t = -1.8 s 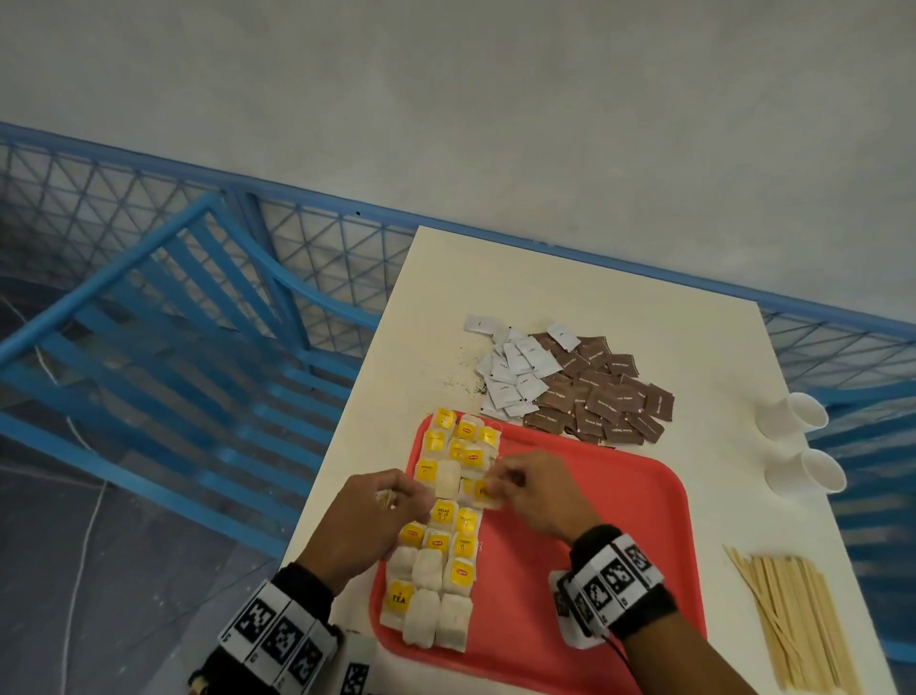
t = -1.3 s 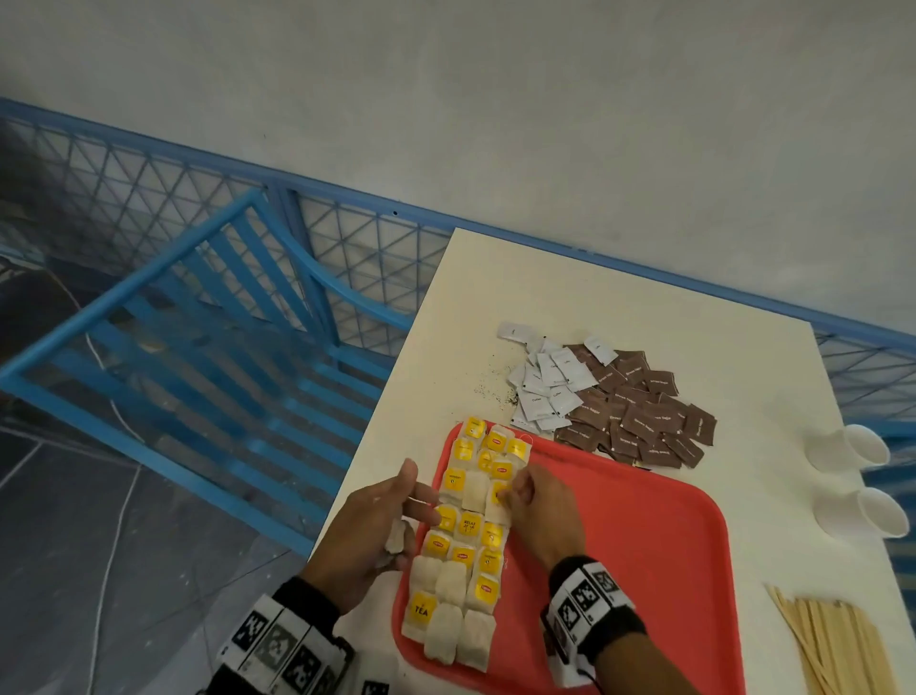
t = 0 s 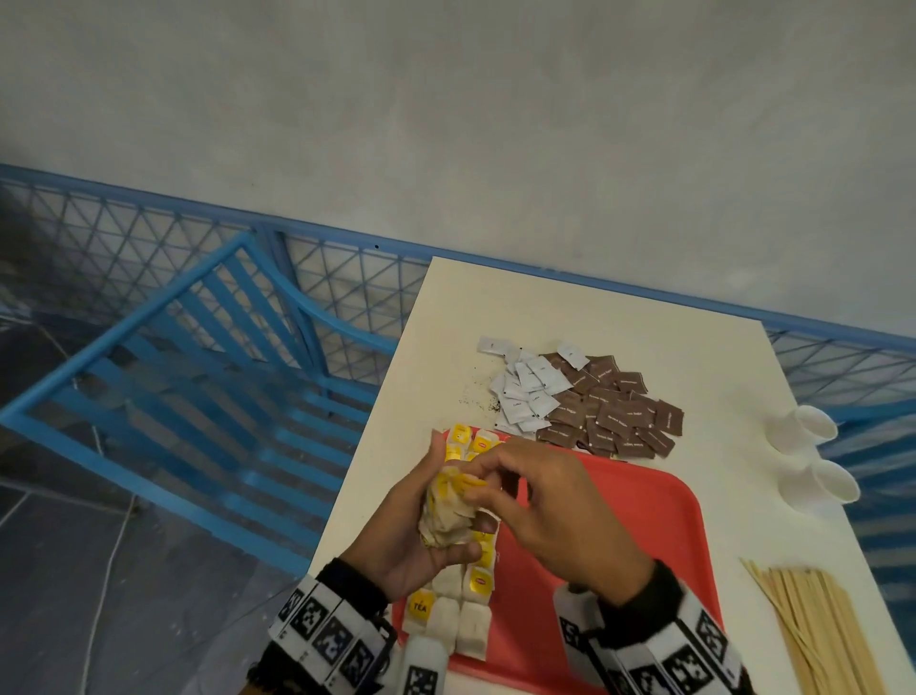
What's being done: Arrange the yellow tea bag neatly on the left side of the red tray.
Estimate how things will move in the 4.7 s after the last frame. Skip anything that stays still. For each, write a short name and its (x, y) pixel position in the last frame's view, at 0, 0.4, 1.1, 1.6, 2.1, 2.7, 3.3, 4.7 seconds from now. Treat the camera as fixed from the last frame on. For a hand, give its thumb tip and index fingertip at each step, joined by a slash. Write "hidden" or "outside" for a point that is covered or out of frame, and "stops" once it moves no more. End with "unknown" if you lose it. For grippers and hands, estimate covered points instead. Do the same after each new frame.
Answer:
bunch of tea bags: (445, 516) (444, 507) (449, 462) (396, 475) (341, 517) (352, 513) (374, 524) (404, 436)
yellow-tagged tea bag: (462, 489) (496, 494) (495, 451) (472, 452) (434, 513) hidden hidden (437, 515)
yellow-tagged tea bag: hidden hidden hidden hidden hidden (356, 502) (389, 487) (466, 431)
left hand: (447, 434)/(506, 475) (483, 475)/(478, 490) (500, 470)/(498, 449) (436, 476)/(432, 482) (374, 500)/(374, 527) (336, 446)/(401, 486) (381, 452)/(409, 511) (448, 432)/(443, 438)
right hand: (467, 491)/(467, 483) (498, 458)/(500, 471) (512, 433)/(507, 443) (471, 444)/(474, 450) (451, 505)/(443, 511) (434, 515)/(434, 534) (397, 471)/(404, 475) (465, 437)/(467, 443)

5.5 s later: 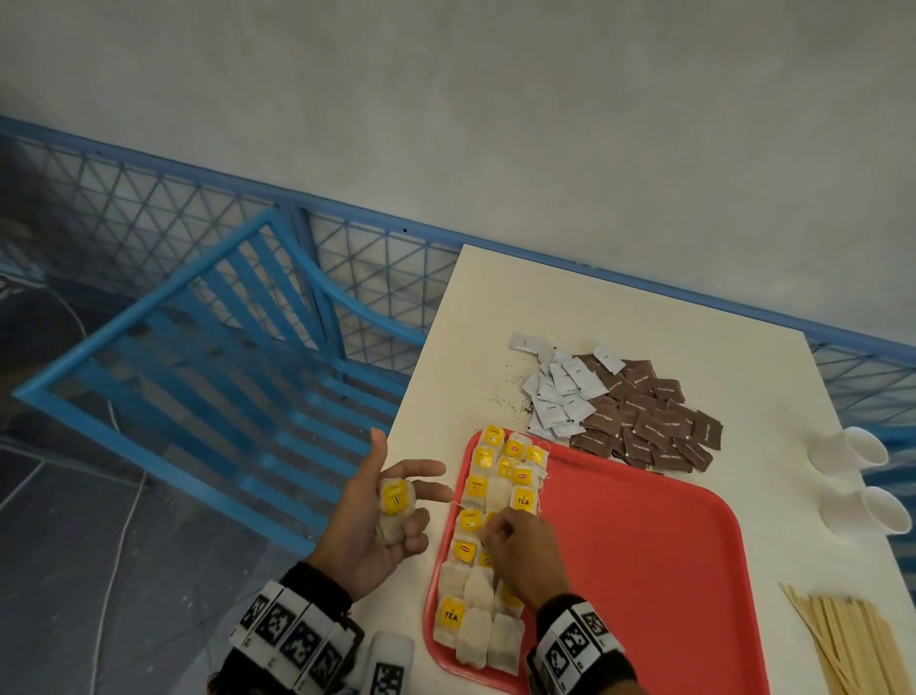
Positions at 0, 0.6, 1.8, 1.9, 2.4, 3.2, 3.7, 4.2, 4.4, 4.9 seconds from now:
bunch of tea bags: (394, 517) (453, 539) (492, 436) (495, 452) (443, 518) (469, 540) (477, 497) (486, 448) (493, 442) (514, 446)
yellow-tagged tea bag: (396, 503) (463, 517) (543, 443) (546, 462) (520, 531) (529, 536) (536, 539) stops
plain white tea bag: hidden hidden hidden hidden hidden (480, 535) (552, 478) (566, 468) (578, 480) (600, 477)
left hand: (382, 431)/(444, 472) (465, 446)/(510, 506) (546, 440)/(538, 446) (543, 452)/(538, 459) (437, 454)/(472, 493) (452, 442)/(521, 504) (508, 458)/(524, 456) (554, 445)/(548, 449) (548, 438)/(552, 450) (583, 451)/(571, 459)
right hand: (487, 534)/(487, 542) (461, 539)/(479, 537) (559, 459)/(557, 456) (554, 476)/(553, 475) (521, 541)/(537, 551) (474, 528)/(497, 513) (553, 482)/(567, 490) (609, 442)/(578, 446) (551, 495)/(576, 519) (566, 481)/(592, 493)

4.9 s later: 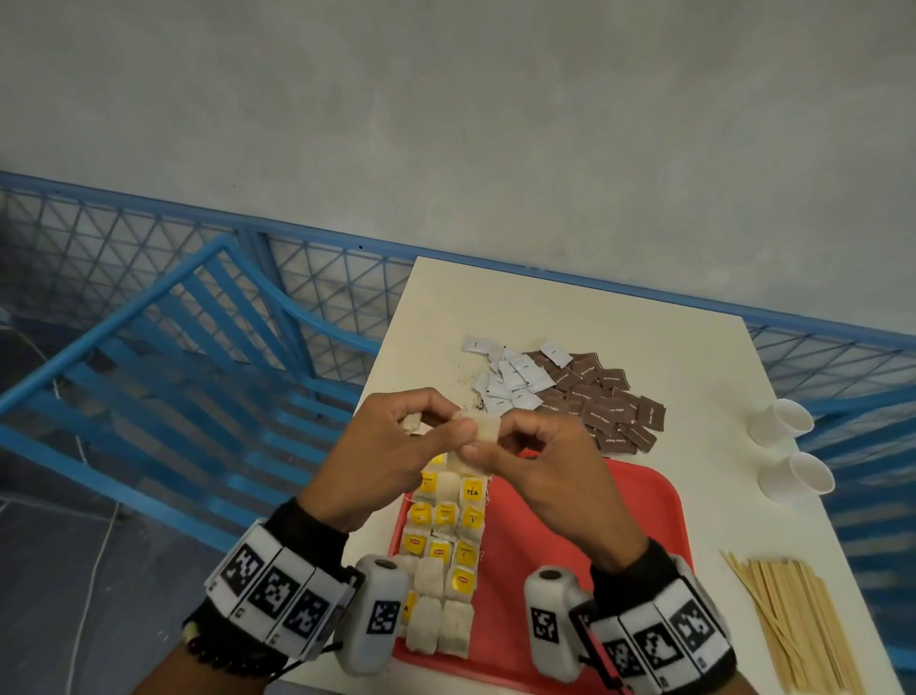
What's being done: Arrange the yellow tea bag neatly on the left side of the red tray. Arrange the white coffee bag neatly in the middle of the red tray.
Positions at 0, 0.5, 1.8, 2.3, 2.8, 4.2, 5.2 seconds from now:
plain white tea bag: (475, 438) (436, 473) hidden hidden (415, 541) stops
yellow-tagged tea bag: hidden hidden (366, 516) (426, 486) (459, 434) (447, 544) (441, 543)
left hand: (473, 421)/(468, 431) (444, 486)/(436, 480) (371, 459)/(406, 485) (411, 454)/(451, 477) (455, 429)/(456, 443) (405, 522)/(406, 526) (424, 532)/(418, 542)
right hand: (465, 451)/(486, 460) (437, 470)/(441, 469) (374, 521)/(372, 502) (427, 469)/(416, 477) (470, 457)/(466, 441) (446, 550)/(469, 562) (460, 547)/(473, 564)

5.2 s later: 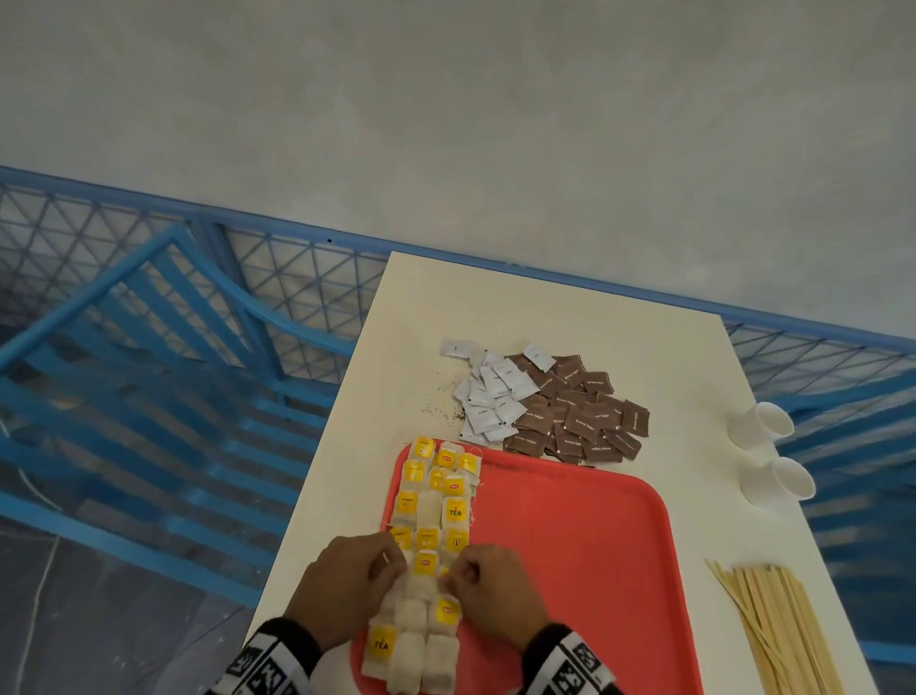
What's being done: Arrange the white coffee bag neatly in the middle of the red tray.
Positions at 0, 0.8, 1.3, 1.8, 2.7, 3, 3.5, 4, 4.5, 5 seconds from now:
bunch of white coffee sachets: hidden (494, 399) (492, 381) (437, 403) (488, 433) (486, 490) (476, 556) (467, 584) (447, 582) (443, 600)
white coffee sachet: hidden hidden hidden hidden hidden hidden (492, 566) (536, 589) (522, 577) (504, 565)
left hand: (405, 564)/(399, 575) (465, 391)/(453, 400) (507, 375)/(496, 393) (447, 393)/(451, 388) (517, 416)/(514, 416) (513, 481)/(520, 475) (503, 497)/(516, 522) (526, 573)/(491, 595) (502, 576)/(476, 594) (496, 577)/(469, 600)
right hand: (445, 576)/(459, 596) (499, 384)/(528, 375) (486, 403)/(487, 385) (490, 378)/(500, 367) (514, 455)/(510, 443) (501, 508)/(498, 523) (492, 535)/(502, 538) (517, 536)/(517, 544) (520, 543)/(543, 563) (510, 573)/(514, 582)

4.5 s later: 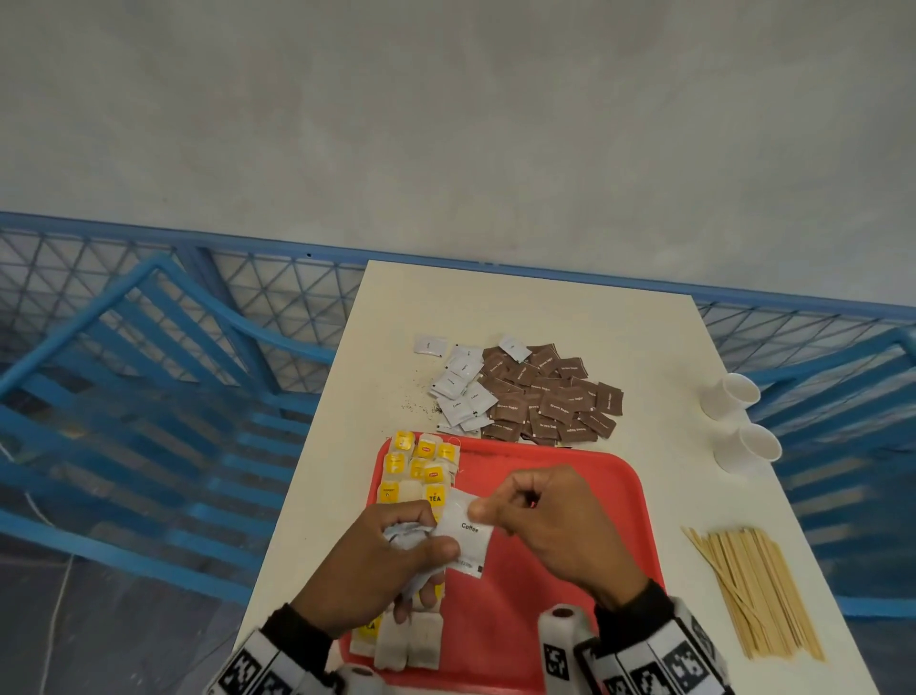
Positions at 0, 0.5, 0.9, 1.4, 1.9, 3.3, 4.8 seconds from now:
bunch of white coffee sachets: (411, 552) (415, 572) (351, 578) (354, 557) (389, 545) (407, 568) (375, 546)
white coffee sachet: (464, 532) (459, 532) (477, 465) stops
white coffee sachet: hidden hidden hidden hidden (394, 549) (454, 529) (501, 472)
left hand: (455, 538)/(430, 555) (455, 543)/(435, 569) (378, 545)/(380, 550) (374, 516)/(391, 518) (409, 539)/(418, 504) (453, 551)/(433, 561) (408, 516)/(403, 522)
right hand: (468, 506)/(492, 524) (469, 539)/(474, 548) (485, 468)/(501, 481) (484, 463)/(480, 472) (454, 526)/(476, 549) (478, 471)/(477, 508) (503, 475)/(522, 483)

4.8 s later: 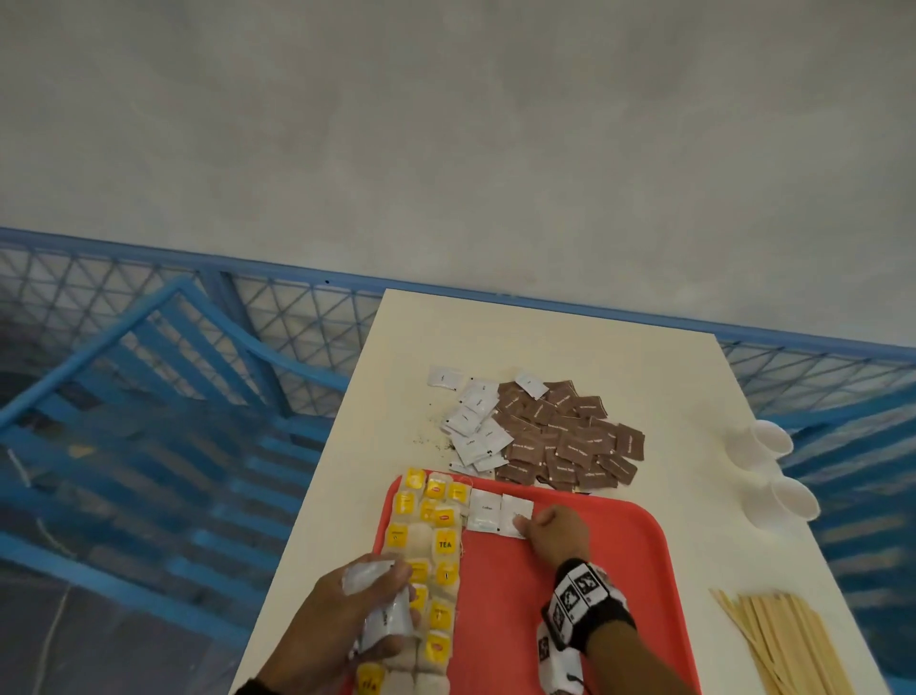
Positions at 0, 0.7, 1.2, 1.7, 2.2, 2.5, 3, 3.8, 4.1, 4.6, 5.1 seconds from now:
bunch of white coffee sachets: (381, 600) (437, 548) (428, 570) (409, 611) (355, 630) (337, 632) (343, 617) (372, 592) (409, 563) (426, 562) (425, 553)
white coffee sachet: hidden (454, 577) (493, 610) (466, 615) (484, 575) (470, 561) (470, 555) (467, 557) hidden hidden hidden
white coffee sachet: hidden hidden hidden hidden hidden hidden hidden (380, 592) (452, 554) (482, 578) (487, 576)
left hand: (418, 574)/(411, 574) (466, 526)/(482, 524) (485, 566)/(482, 581) (463, 603)/(453, 607) (401, 615)/(396, 643) (391, 623)/(376, 645) (387, 595)/(392, 614) (396, 610)/(423, 568) (452, 562)/(463, 548) (464, 590)/(458, 582) (464, 564)/(459, 578)
right hand: (517, 521)/(538, 532) (459, 561)/(478, 571) (499, 539)/(498, 551) (498, 554)/(508, 584) (488, 571)/(506, 583) (481, 552)/(494, 567) (503, 539)/(513, 558) (520, 506)/(527, 507) (441, 536)/(474, 563) (479, 541)/(479, 533) (498, 567)/(488, 591)

